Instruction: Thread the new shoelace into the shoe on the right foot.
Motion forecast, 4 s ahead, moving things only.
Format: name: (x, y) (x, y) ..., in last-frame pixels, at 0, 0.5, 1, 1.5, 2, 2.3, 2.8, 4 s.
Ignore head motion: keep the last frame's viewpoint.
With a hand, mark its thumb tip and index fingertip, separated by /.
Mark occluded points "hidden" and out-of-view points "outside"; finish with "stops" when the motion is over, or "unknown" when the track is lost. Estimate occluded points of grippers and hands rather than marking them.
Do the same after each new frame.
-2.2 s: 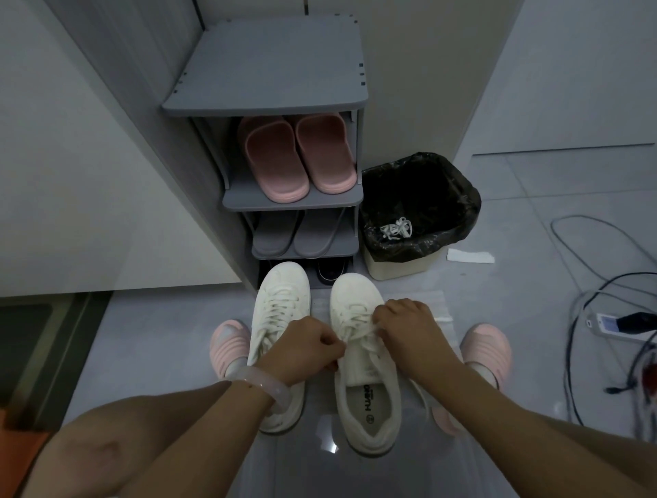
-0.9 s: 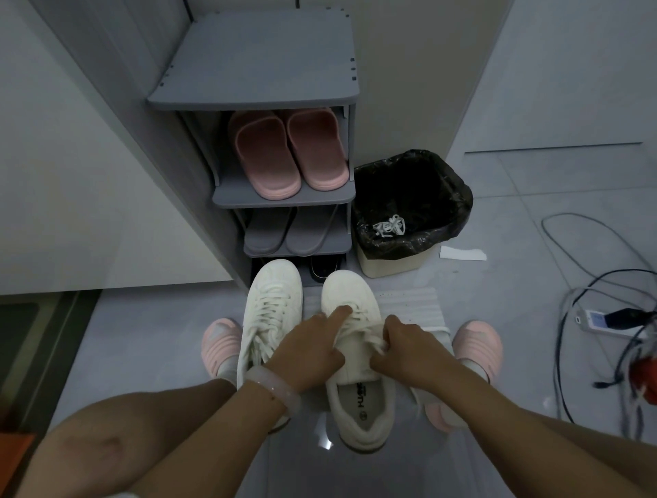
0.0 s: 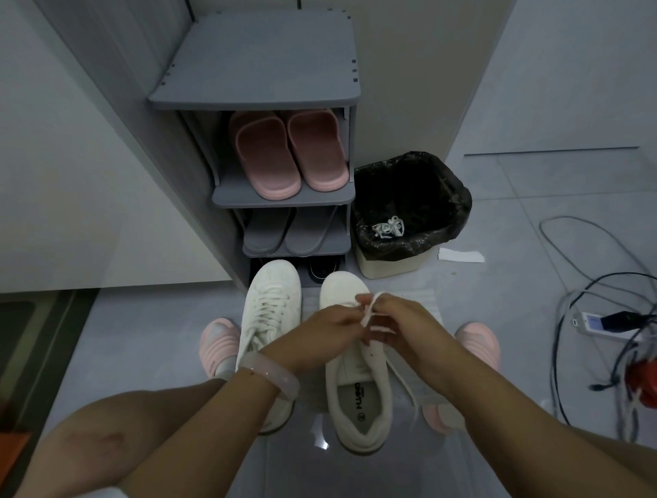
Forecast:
white shoelace: (369, 316) (355, 329) (356, 326) (354, 310) (385, 322) (370, 284) (377, 269) (358, 322)
left hand: (375, 326)/(386, 341) (265, 254)/(263, 284) (322, 283)/(334, 279) (338, 279)/(342, 301) (412, 327)/(421, 318) (373, 276)/(382, 304) (352, 281)/(364, 285) (365, 345)/(374, 340)
right hand: (369, 303)/(352, 303) (481, 224)/(466, 230) (451, 220)/(428, 212) (480, 216)/(453, 217) (432, 231)/(387, 244) (386, 256)/(362, 265) (540, 195)/(532, 189) (379, 329)/(380, 329)

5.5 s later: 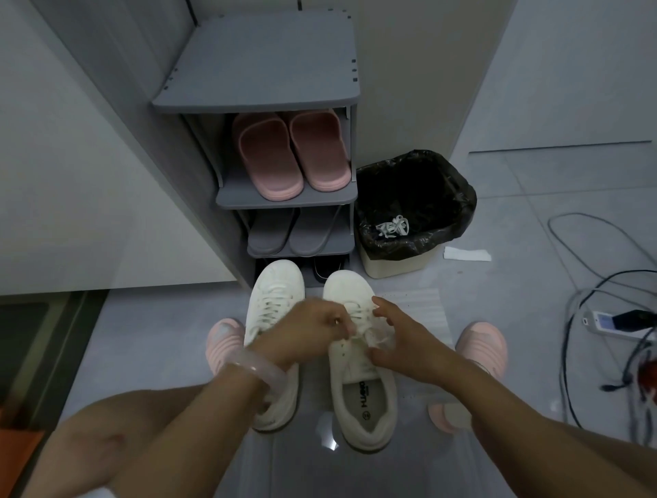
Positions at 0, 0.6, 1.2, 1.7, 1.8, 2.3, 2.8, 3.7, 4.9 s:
white shoelace: (361, 325) (358, 327) (351, 333) (352, 335) (351, 333) (352, 329) (358, 322) (351, 323) (349, 303)
left hand: (350, 323)/(355, 332) (351, 330)/(349, 327) (353, 340)/(339, 342) (360, 344)/(355, 347) (356, 339)/(351, 339) (348, 331)/(336, 335) (372, 312)/(382, 302) (345, 347)/(332, 348) (317, 239)/(353, 215)
right hand: (360, 353)/(370, 293) (358, 352)/(370, 295) (364, 332)/(368, 334) (361, 327)/(368, 326) (355, 331)/(366, 331) (352, 349)/(351, 317) (345, 329)/(340, 329) (356, 347)/(364, 323) (329, 305)/(327, 298)

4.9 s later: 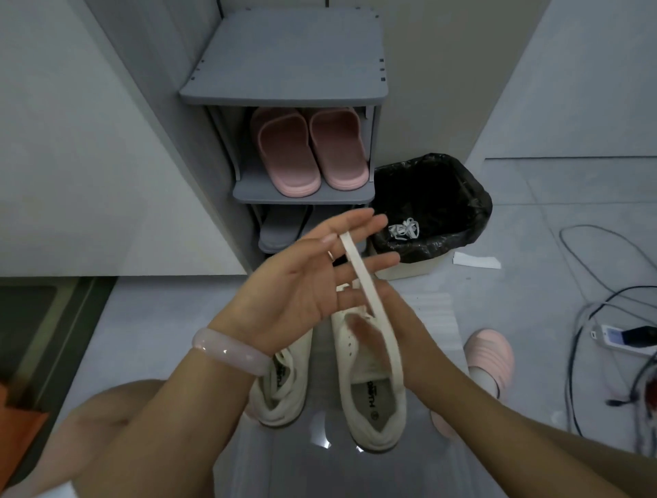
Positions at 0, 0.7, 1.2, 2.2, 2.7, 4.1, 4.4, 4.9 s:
white shoelace: (374, 303) (374, 317) (366, 317) (361, 318) (363, 318) (377, 325) (367, 326) (370, 325)
left hand: (344, 237)/(382, 215) (360, 289)/(367, 290) (349, 314)/(343, 317) (345, 338)/(344, 337) (368, 351)/(353, 319) (351, 341)/(340, 344) (363, 343)/(356, 326) (355, 343)/(347, 338)
right hand: (347, 304)/(346, 297) (390, 273)/(360, 276) (375, 298)/(366, 310) (361, 343)/(344, 338) (365, 340)/(357, 341) (462, 294)/(462, 290) (376, 323)/(373, 317) (390, 323)/(395, 326)

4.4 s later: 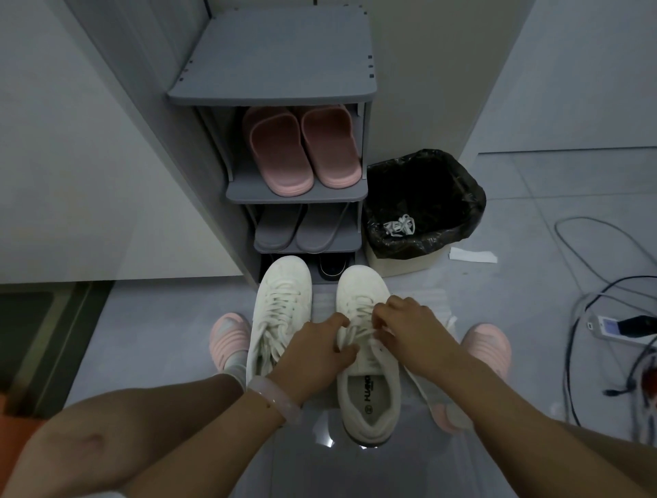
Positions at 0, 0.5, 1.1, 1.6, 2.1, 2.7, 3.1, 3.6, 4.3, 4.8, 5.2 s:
white shoelace: (362, 323) (365, 322) (364, 322) (379, 323) (386, 342) (411, 332) (409, 334) (377, 343) (375, 332) (381, 340) (373, 330)
left hand: (359, 340)/(352, 324) (351, 341)/(343, 336) (342, 335)/(339, 315) (371, 322)/(369, 329) (379, 353)/(388, 345) (390, 367)/(391, 337) (406, 348)/(400, 362) (369, 350)/(348, 362) (385, 359)/(371, 365) (380, 369)/(364, 380) (258, 250)/(283, 253)
right hand: (372, 320)/(369, 314) (385, 319)/(390, 322) (380, 343)/(394, 331) (376, 351)/(397, 369) (394, 352)/(379, 341) (444, 263)/(442, 273) (475, 244)/(471, 253) (475, 230)/(469, 238) (397, 342)/(422, 388) (408, 310)/(406, 314) (559, 207)/(555, 219)

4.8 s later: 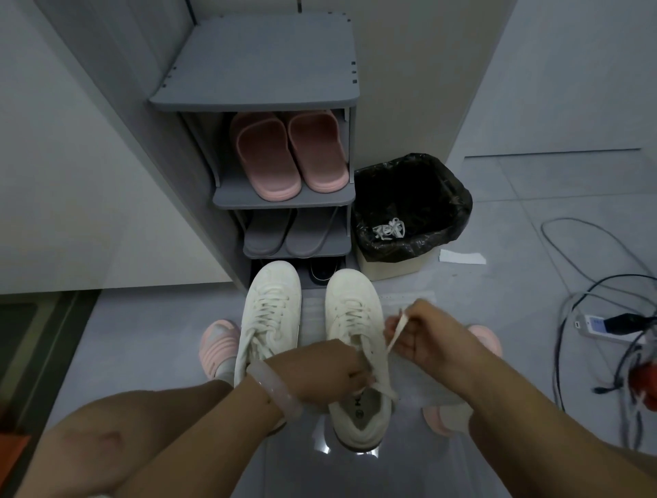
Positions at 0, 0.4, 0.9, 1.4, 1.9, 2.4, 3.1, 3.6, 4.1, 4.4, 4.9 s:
white shoelace: (370, 344) (360, 334) (362, 338) (361, 328) (359, 329) (359, 326) (347, 337) (360, 339) (349, 345) (354, 337) (349, 333)
left hand: (369, 372)/(353, 384) (244, 255)/(269, 258) (305, 289)/(315, 304) (368, 350)/(362, 353) (370, 350)/(362, 352) (365, 350)/(360, 357) (305, 287)/(309, 298) (345, 314)/(343, 342) (327, 314)/(308, 336) (353, 353)/(354, 346) (341, 361)/(324, 360)
right hand: (396, 312)/(394, 317) (538, 208)/(534, 219) (426, 290)/(411, 307) (381, 340)/(382, 351) (383, 345)/(386, 350) (376, 346)/(376, 333) (358, 365)/(360, 303) (360, 364)/(373, 302) (364, 343)/(371, 342) (369, 340)/(365, 344) (369, 330)/(370, 316)

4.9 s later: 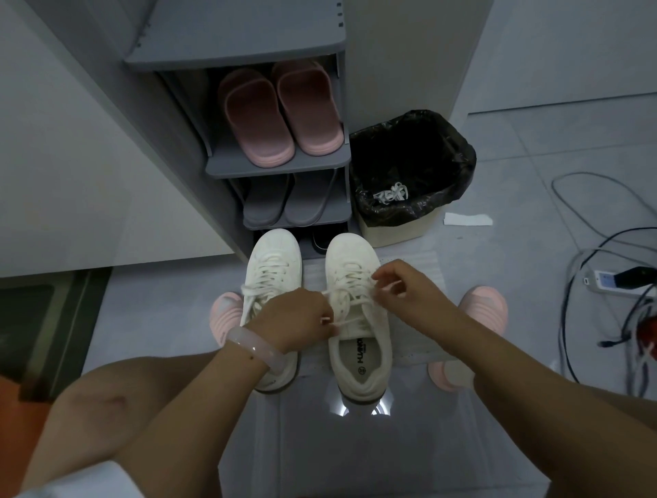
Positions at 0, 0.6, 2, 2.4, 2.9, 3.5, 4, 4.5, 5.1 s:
white shoelace: (348, 294) (363, 287) (314, 267) (325, 298) (336, 298) (343, 292) (343, 292) (346, 286) (348, 285)
left hand: (341, 320)/(325, 321) (367, 270)/(382, 237) (312, 234)/(329, 199) (330, 258)/(333, 253) (335, 283)/(342, 290) (338, 305)/(338, 308) (328, 307)/(333, 302) (331, 294)/(337, 293) (340, 302)/(329, 302)
right hand: (367, 290)/(369, 277) (356, 281)/(350, 298) (306, 290)/(300, 309) (319, 295)/(334, 312) (325, 299)/(341, 296) (356, 313)/(338, 310) (358, 309)/(340, 310) (358, 309)/(343, 317) (349, 312)/(341, 311)

